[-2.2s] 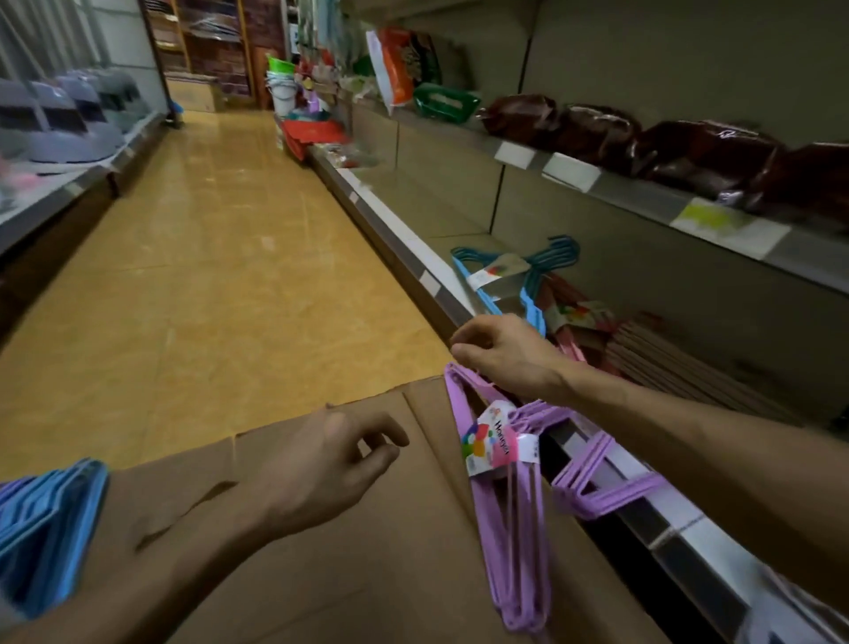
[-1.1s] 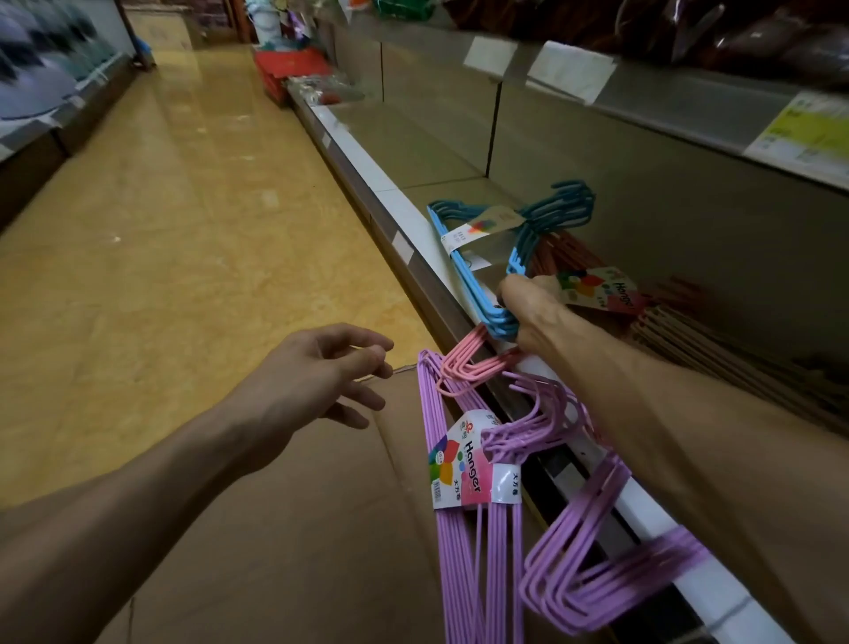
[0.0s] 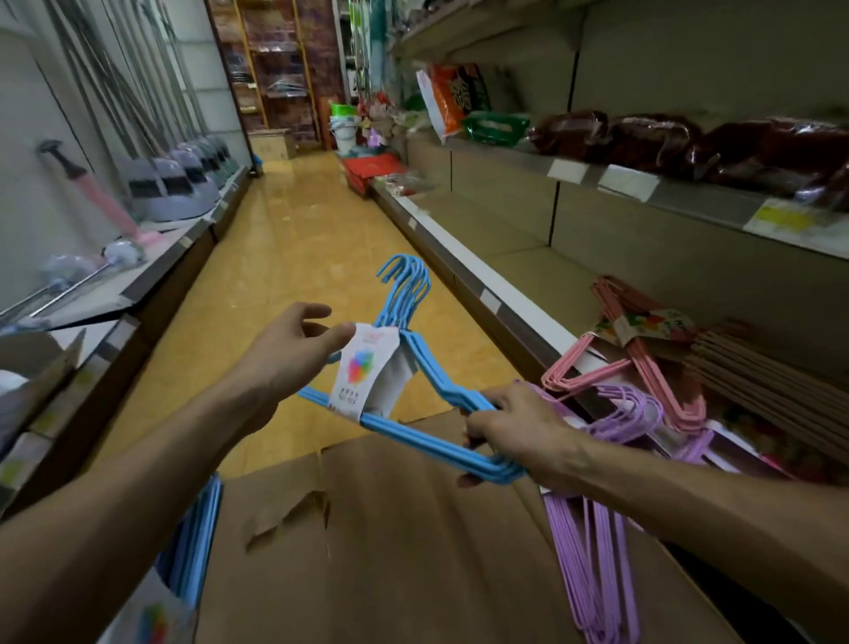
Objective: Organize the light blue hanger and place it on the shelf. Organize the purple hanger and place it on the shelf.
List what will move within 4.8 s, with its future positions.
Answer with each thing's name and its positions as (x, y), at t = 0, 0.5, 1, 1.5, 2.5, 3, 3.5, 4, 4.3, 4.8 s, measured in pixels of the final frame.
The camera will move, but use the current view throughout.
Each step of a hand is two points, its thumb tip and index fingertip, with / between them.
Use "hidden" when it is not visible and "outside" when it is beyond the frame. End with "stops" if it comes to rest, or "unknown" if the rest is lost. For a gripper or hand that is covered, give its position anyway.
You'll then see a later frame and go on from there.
light blue hanger bundle: (387, 381) (277, 452) (292, 480) (244, 525) outside outside stops
purple hanger bundle: (584, 511) (584, 511) (584, 511) (584, 511) (584, 511) (584, 511) (584, 511) (584, 511) (584, 511) (574, 473)
left hand: (354, 317)/(336, 309) (309, 311)/(298, 320) (282, 318)/(294, 323) (231, 356)/(245, 362) (147, 489)/(98, 498) (197, 440)/(183, 447) (382, 386)/(390, 399) (441, 406)/(448, 414) (536, 431)/(540, 440) (608, 506)/(581, 485)
right hand: (470, 429)/(470, 432) (386, 528)/(372, 539) (301, 534)/(319, 526) (209, 563)/(204, 545) outside outside/(294, 613) (490, 556)/(480, 535) (608, 398)/(602, 388) (600, 382)/(621, 373) (594, 392)/(628, 400)

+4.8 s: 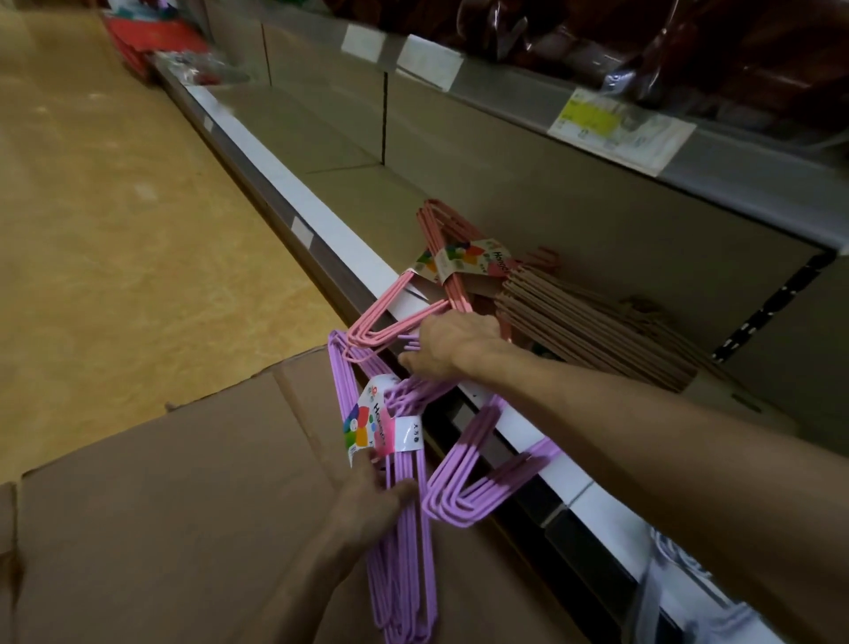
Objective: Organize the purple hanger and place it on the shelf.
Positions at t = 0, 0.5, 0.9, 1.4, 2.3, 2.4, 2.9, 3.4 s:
purple hanger bundle: (387, 438) (351, 471) (188, 547) outside outside outside outside outside
left hand: (413, 481)/(388, 458) (357, 521)/(340, 472) (191, 626)/(168, 551) outside outside outside outside outside
right hand: (399, 349)/(436, 354) (343, 357)/(369, 382) (183, 412)/(206, 439) outside outside outside outside outside

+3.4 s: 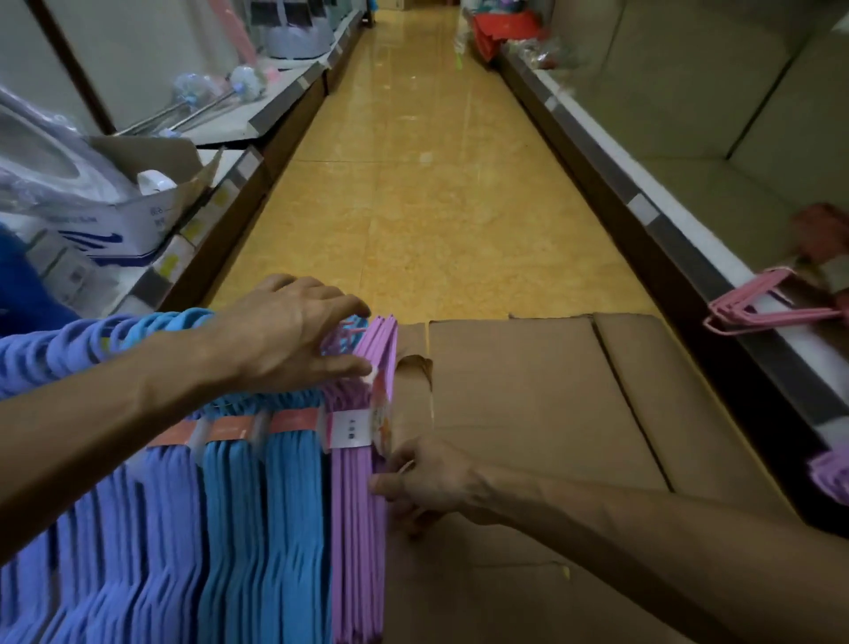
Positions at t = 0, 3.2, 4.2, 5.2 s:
purple hanger bundle: hidden (811, 506) (616, 284) (577, 324)
left hand: (380, 365)/(374, 311) (692, 484)/(740, 469) (544, 367)/(545, 365) (571, 280)/(555, 269)
right hand: (365, 481)/(380, 491) outside (768, 368)/(760, 331) (573, 340)/(571, 319)

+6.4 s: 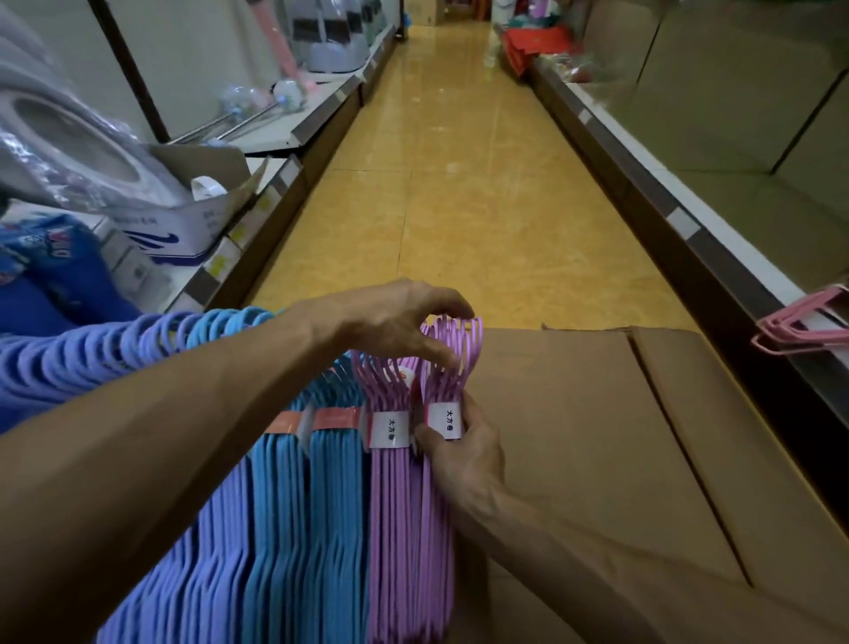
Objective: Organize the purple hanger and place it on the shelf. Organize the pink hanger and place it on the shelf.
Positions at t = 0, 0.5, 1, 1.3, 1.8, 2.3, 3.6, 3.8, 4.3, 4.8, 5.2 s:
pink hanger bundle: outside outside outside outside outside outside (592, 264) (570, 262) (554, 275) (574, 289) (560, 337)
left hand: (461, 358)/(471, 306) (455, 329)/(431, 325) (506, 273)/(501, 281) (609, 258)/(590, 273) (806, 254)/(804, 259) outside (583, 121)/(542, 156) (521, 144)/(526, 165) (496, 153)/(508, 185) (627, 140)/(570, 101) (720, 233)/(689, 164)
right hand: (418, 424)/(437, 380) (424, 436)/(431, 384) (571, 458)/(554, 444) (712, 466)/(684, 453) outside outside (712, 395)/(685, 390) (695, 387)/(675, 395) (665, 337)/(724, 353) (629, 335)/(618, 346) (597, 361)/(595, 372)

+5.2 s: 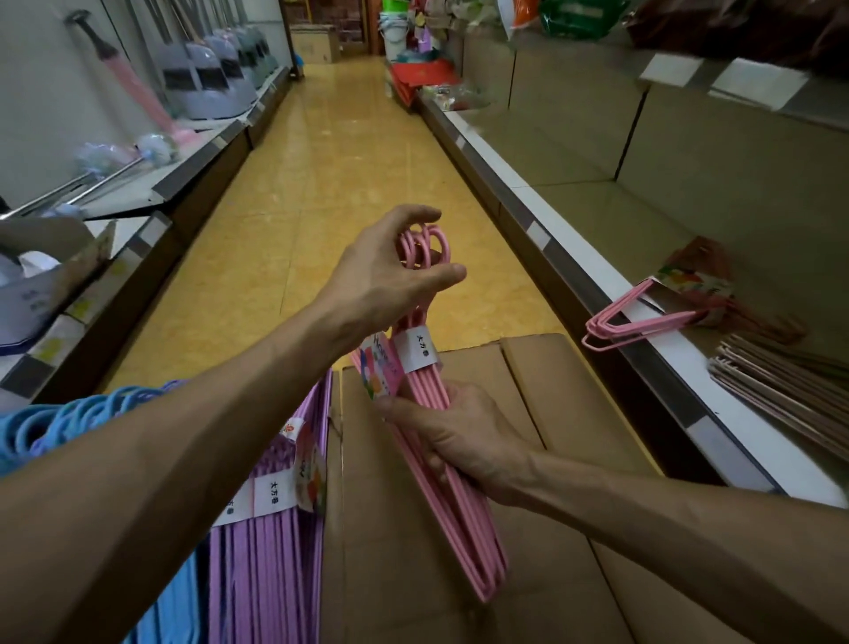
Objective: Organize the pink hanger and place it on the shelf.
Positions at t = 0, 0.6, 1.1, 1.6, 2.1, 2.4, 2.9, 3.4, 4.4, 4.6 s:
pink hanger bundle: (405, 369) (360, 445) (333, 481) (332, 494) (322, 489) stops
pink hanger bundle: (683, 289) (683, 289) (683, 289) (683, 289) (683, 289) (683, 289) (705, 288) (717, 284) (491, 280) (446, 293)
left hand: (468, 269)/(442, 208) (370, 362)/(362, 305) (313, 423)/(308, 356) (311, 446)/(317, 376) (406, 324)/(405, 316) (482, 288)/(484, 290) (561, 278)/(566, 274) (566, 297)/(569, 292) (418, 226)/(413, 256) (355, 222)/(353, 257)
right hand: (383, 404)/(398, 410) (344, 527)/(337, 485) (314, 558)/(305, 513) (309, 573)/(307, 537) (397, 535)/(407, 532) (515, 442)/(510, 453) (643, 305)/(615, 323) (641, 297)/(623, 308) (530, 415)/(503, 411) (510, 434)/(493, 425)

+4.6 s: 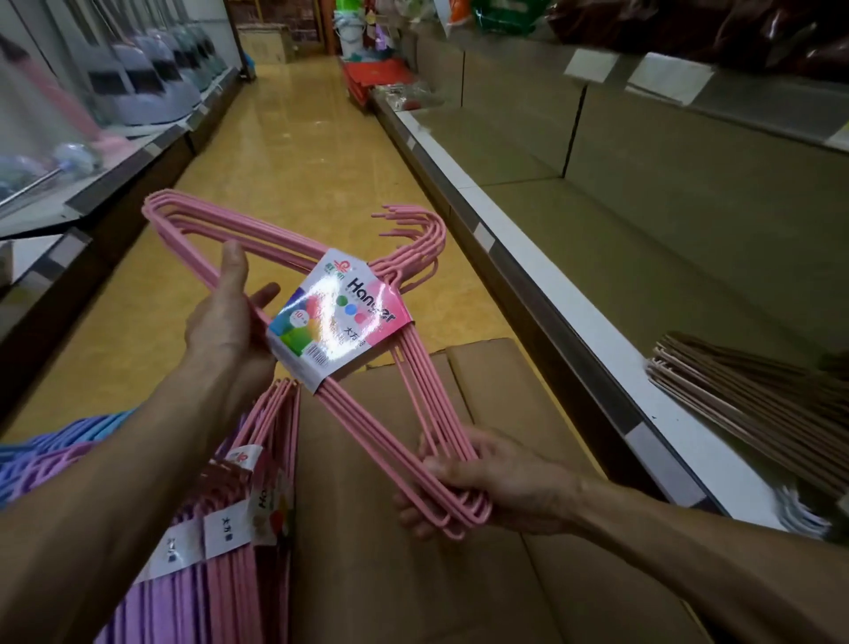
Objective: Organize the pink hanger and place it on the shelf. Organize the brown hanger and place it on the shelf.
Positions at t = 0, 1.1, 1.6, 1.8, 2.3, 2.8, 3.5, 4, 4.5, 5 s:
pink hanger bundle: (338, 319) (343, 323) (376, 379) (376, 391) (340, 465) (268, 519) (264, 532) (275, 533) hidden hidden
brown hanger bundle: (769, 409) (769, 409) (769, 409) (769, 409) (769, 409) (769, 409) (769, 409) (769, 409) (769, 409) (845, 440)
left hand: (242, 241)/(256, 277) (233, 282)/(248, 299) (417, 289)/(400, 252) (389, 286)/(384, 253) (340, 342)/(329, 382) (255, 401)/(250, 377) (252, 391)/(249, 367) (367, 326)/(381, 324) (632, 273)/(649, 271) (686, 310)/(698, 303)
right hand: (422, 468)/(407, 458) (388, 398)/(408, 399) (362, 430)/(382, 423) (360, 441)/(360, 431) (332, 537)/(321, 502) (267, 576)/(269, 546) (248, 589)/(255, 573) (401, 550)/(401, 543) (729, 439)/(720, 439) outside

